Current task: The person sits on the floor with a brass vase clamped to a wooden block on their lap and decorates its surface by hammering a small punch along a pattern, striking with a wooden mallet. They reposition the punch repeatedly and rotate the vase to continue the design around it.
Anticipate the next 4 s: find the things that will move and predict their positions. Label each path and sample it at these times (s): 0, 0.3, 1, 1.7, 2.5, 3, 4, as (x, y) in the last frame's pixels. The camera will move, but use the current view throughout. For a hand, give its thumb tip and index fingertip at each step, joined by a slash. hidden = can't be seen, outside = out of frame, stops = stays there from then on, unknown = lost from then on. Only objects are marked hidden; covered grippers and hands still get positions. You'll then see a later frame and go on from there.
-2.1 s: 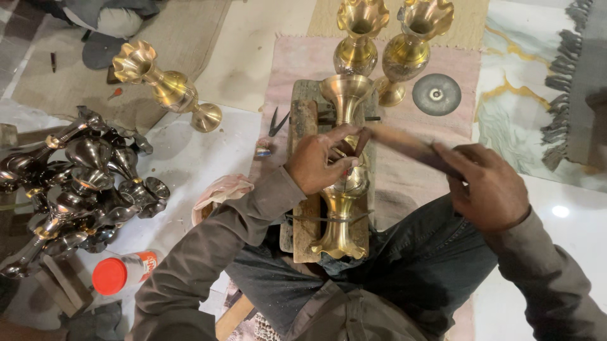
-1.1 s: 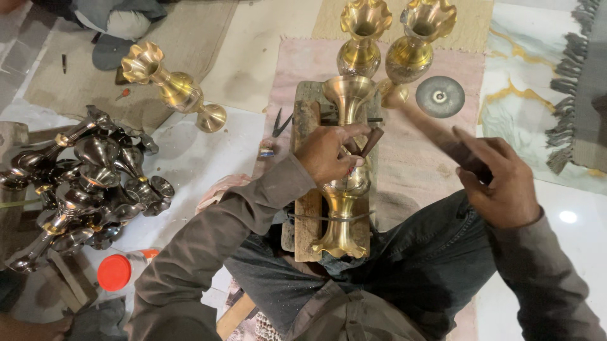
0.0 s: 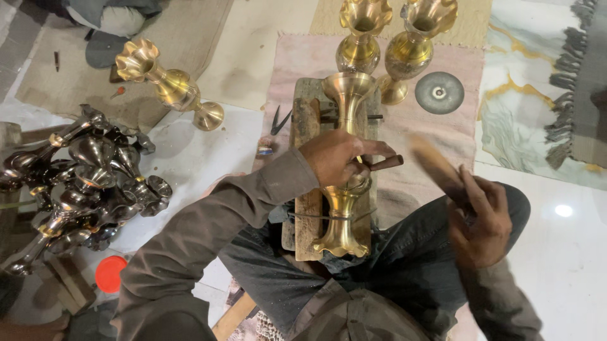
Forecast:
flat wooden mallet stick: (446, 177) (452, 185) (451, 213) (438, 195) (424, 128) (403, 105) (397, 77)
small metal punch: (382, 165) (385, 167) (386, 180) (382, 160) (352, 138) (349, 135) (344, 136)
left hand: (360, 174)/(392, 151) (365, 174)/(400, 153) (361, 176)/(402, 170) (369, 166)/(398, 146) (350, 156)/(351, 124) (350, 152)/(344, 125) (346, 152)/(336, 121)
right hand: (452, 205)/(463, 171) (448, 212)/(469, 184) (441, 228)/(460, 205) (430, 226)/(448, 192) (454, 156)/(434, 113) (447, 115)/(405, 90) (432, 101)/(410, 55)

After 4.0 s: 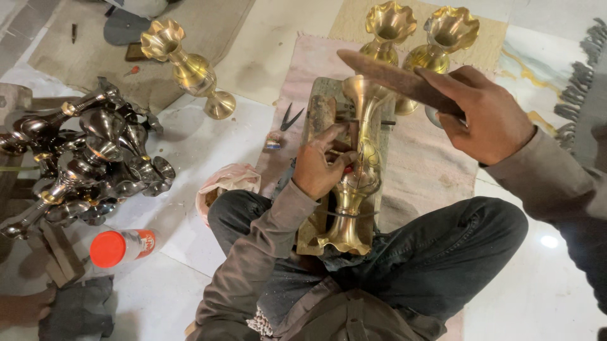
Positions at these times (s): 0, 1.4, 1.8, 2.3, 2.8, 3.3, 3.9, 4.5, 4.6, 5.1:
flat wooden mallet stick: (414, 87) (424, 110) (416, 106) (430, 107) (432, 107) (422, 126) (414, 180) (443, 171) (440, 174) (453, 171)
small metal punch: (354, 139) (345, 152) (343, 150) (343, 152) (340, 156) (335, 162) (365, 158) (373, 163) stops
left hand: (355, 155)/(348, 124) (349, 164)/(337, 138) (348, 164)/(336, 138) (348, 164)/(334, 137) (346, 169)/(331, 145) (340, 167)/(327, 146) (357, 171)/(367, 140) (360, 174)/(380, 150) (360, 173)/(382, 152) (364, 176)/(385, 154)
right hand: (444, 114)/(429, 68) (443, 121)/(397, 101) (438, 112)/(392, 92) (446, 114)/(398, 99) (435, 110)/(393, 98) (446, 136)/(405, 111) (422, 205)/(426, 171) (445, 201)/(457, 162) (444, 200)/(455, 163) (452, 196)/(469, 162)

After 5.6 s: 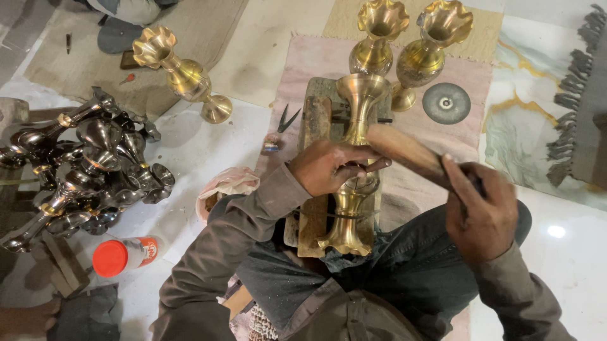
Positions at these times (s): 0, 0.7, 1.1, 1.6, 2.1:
flat wooden mallet stick: (429, 165) (430, 167) (438, 175) (422, 172) (431, 163)
small metal punch: (375, 167) (375, 171) (373, 173) (341, 151) (347, 159)
left hand: (362, 177)/(380, 155) (365, 180)/(382, 162) (364, 181)/(382, 160) (348, 157)/(345, 130) (355, 172)/(353, 144)
right hand: (454, 193)/(445, 160) (458, 195)/(448, 164) (447, 196)/(448, 166) (443, 201)/(439, 167) (455, 184)/(429, 151)

